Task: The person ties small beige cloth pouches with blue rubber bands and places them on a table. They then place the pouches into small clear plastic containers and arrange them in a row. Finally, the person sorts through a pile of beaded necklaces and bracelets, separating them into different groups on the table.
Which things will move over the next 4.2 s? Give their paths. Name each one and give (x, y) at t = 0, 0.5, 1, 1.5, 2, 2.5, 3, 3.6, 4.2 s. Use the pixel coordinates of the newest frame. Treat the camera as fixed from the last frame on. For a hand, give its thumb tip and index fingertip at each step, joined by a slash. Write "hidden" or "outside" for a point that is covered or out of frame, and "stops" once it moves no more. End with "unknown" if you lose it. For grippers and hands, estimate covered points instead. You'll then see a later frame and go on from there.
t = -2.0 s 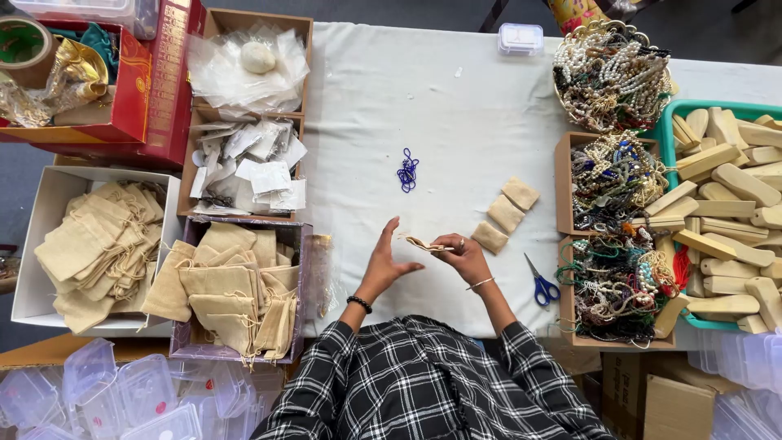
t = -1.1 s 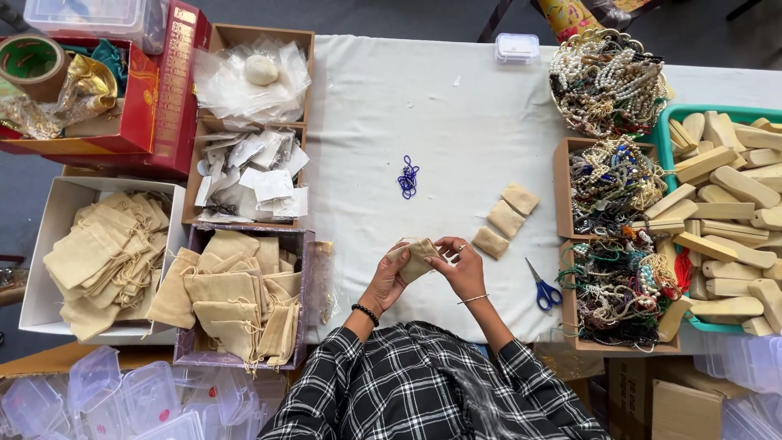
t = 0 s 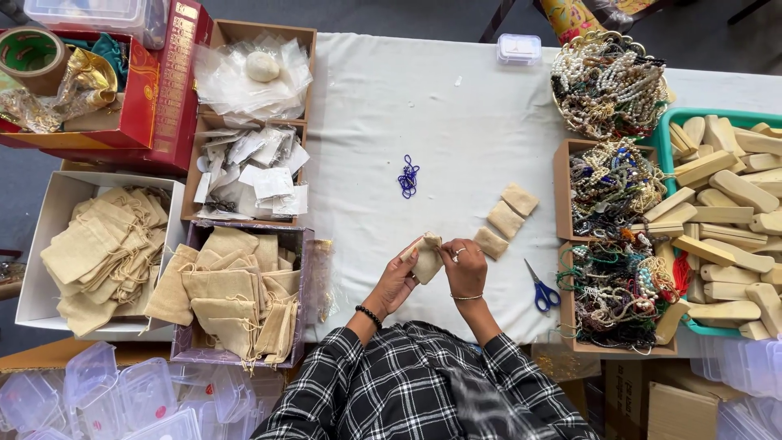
beige cloth drawstring pouch: (426, 259) (425, 258) (427, 258) (435, 254) (445, 264) (460, 261) (469, 262) (459, 278) (450, 273)
left hand: (415, 250)/(426, 239) (411, 248)/(423, 240) (417, 249)/(426, 242) (435, 238)/(441, 243) (449, 254)/(456, 248) (464, 257)/(468, 254) (471, 254)/(483, 247) (462, 280)/(465, 255) (442, 267)/(449, 262)
right hand: (439, 248)/(446, 250) (439, 247)/(442, 243) (438, 250)/(439, 245) (443, 253)/(441, 238) (447, 261)/(451, 256) (466, 261)/(464, 254) (470, 267)/(470, 261) (470, 274)/(461, 259) (462, 268)/(453, 260)

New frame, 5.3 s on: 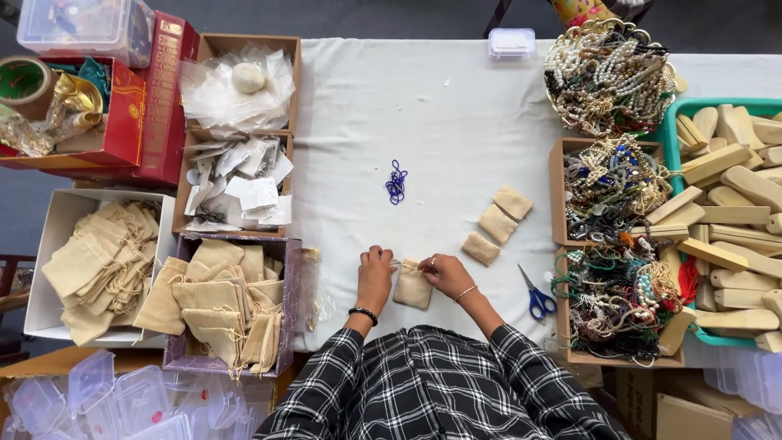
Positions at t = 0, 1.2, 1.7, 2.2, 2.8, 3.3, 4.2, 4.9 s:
left hand: (393, 268)/(391, 255) (391, 274)/(392, 271) (414, 276)/(412, 274) (414, 276)/(412, 273) (410, 268)/(414, 261) (409, 269)/(410, 267) (406, 269)/(406, 267) (408, 289)/(406, 277)

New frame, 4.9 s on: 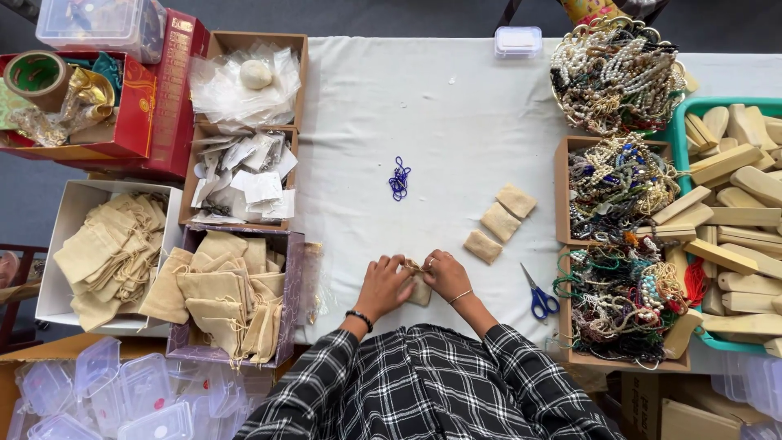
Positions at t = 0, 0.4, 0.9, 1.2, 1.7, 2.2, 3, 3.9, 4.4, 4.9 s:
beige cloth drawstring pouch: (418, 287) (409, 283) (408, 283) (415, 289) (508, 162) stops
blue beaded necklace: (398, 180) (398, 180) (398, 180) (398, 180) (403, 173) (419, 183) (422, 267) (404, 258) (406, 252) (422, 242)
left hand: (411, 285)/(410, 273) (410, 305)/(410, 289) (407, 305)/(410, 289) (409, 297)/(410, 290) (404, 185)/(394, 179) (415, 184)/(413, 188) (391, 242)/(394, 237) (380, 268)/(380, 265) (394, 211)/(423, 251) (399, 220)/(444, 238)
right hand: (425, 273)/(426, 269) (422, 290)/(421, 287) (422, 308)/(418, 298) (426, 310)/(415, 289) (512, 170)/(521, 160) (525, 175)/(543, 160) (460, 254)/(457, 261) (410, 275)/(413, 273) (417, 224)/(412, 239) (430, 211)/(427, 214)

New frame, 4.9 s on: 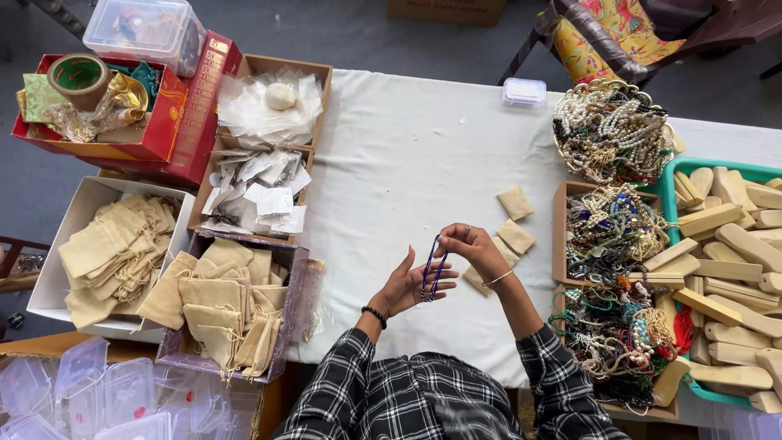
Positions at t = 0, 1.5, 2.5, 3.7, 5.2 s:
blue beaded necklace: (433, 269) (442, 269) (442, 278) (417, 291) (414, 300)
left hand: (410, 246)/(452, 269) (415, 252)/(446, 270) (442, 281)/(443, 285) (385, 294)/(378, 283) (407, 300)/(403, 293)
right hand: (443, 240)/(439, 242) (442, 281)/(441, 274) (448, 280)/(439, 260) (423, 294)/(424, 278) (423, 304)/(420, 291)

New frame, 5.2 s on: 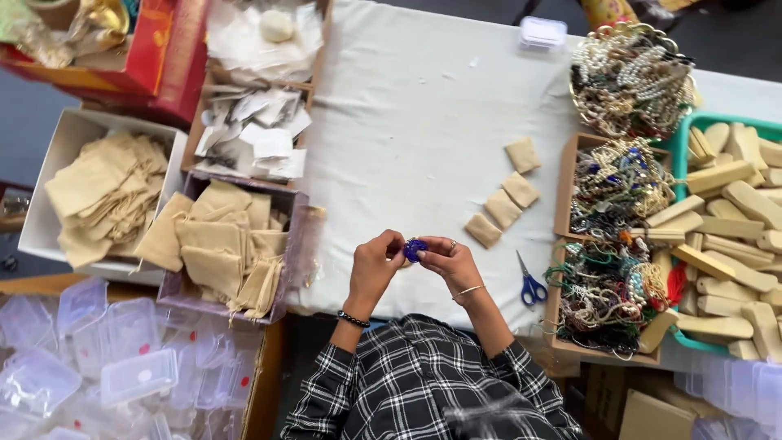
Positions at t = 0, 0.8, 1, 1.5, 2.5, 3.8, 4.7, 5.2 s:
beige cloth drawstring pouch: hidden (422, 255) (423, 271) (409, 274) (419, 245) stops
left hand: (407, 250)/(403, 243) (417, 254)/(414, 245) (414, 255)/(411, 247) (400, 290)/(388, 284) (395, 257)/(397, 252) (422, 260)/(421, 256) (412, 252)/(418, 249) (416, 261)/(420, 261)
right hand: (423, 255)/(419, 242) (434, 263)/(436, 245) (446, 265)/(434, 240) (425, 276)/(431, 266) (439, 259)/(442, 249) (422, 262)/(418, 244) (427, 262)/(428, 244) (427, 263)/(428, 247)

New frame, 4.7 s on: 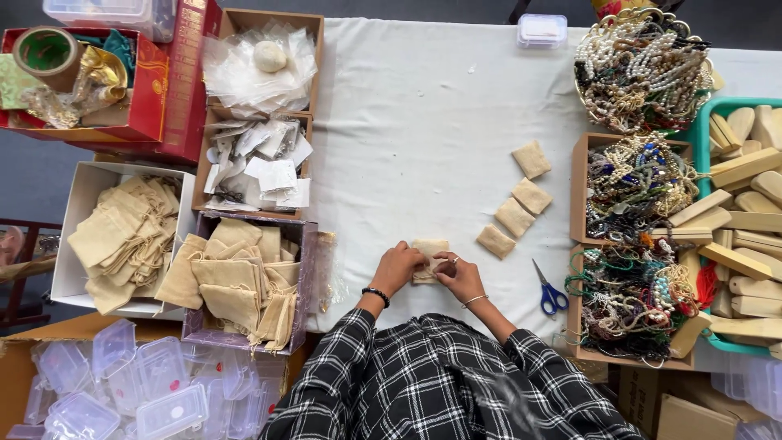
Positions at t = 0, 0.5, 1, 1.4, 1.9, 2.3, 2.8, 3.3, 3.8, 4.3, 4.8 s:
beige cloth drawstring pouch: (429, 260) (430, 258) (428, 259) (428, 259) (428, 258) (430, 256) (430, 257) (437, 257) (470, 265) (476, 258) (480, 261)
left hand: (419, 266)/(426, 263) (424, 276)/(429, 275) (415, 272)/(414, 271) (412, 270)/(410, 269) (408, 276)/(416, 270) (414, 275)/(421, 267) (418, 256)/(413, 251) (427, 269)/(431, 254) (425, 261)/(426, 256) (412, 264)/(418, 264) (413, 267)/(417, 264)
right hand: (436, 275)/(435, 257) (436, 276)/(435, 260) (436, 274)/(436, 261) (439, 273)/(438, 263) (439, 279)/(436, 274) (446, 280)/(437, 269) (443, 247)/(444, 248) (436, 251)/(444, 240) (479, 271)/(481, 262) (477, 273)/(489, 247) (458, 299)/(466, 264)

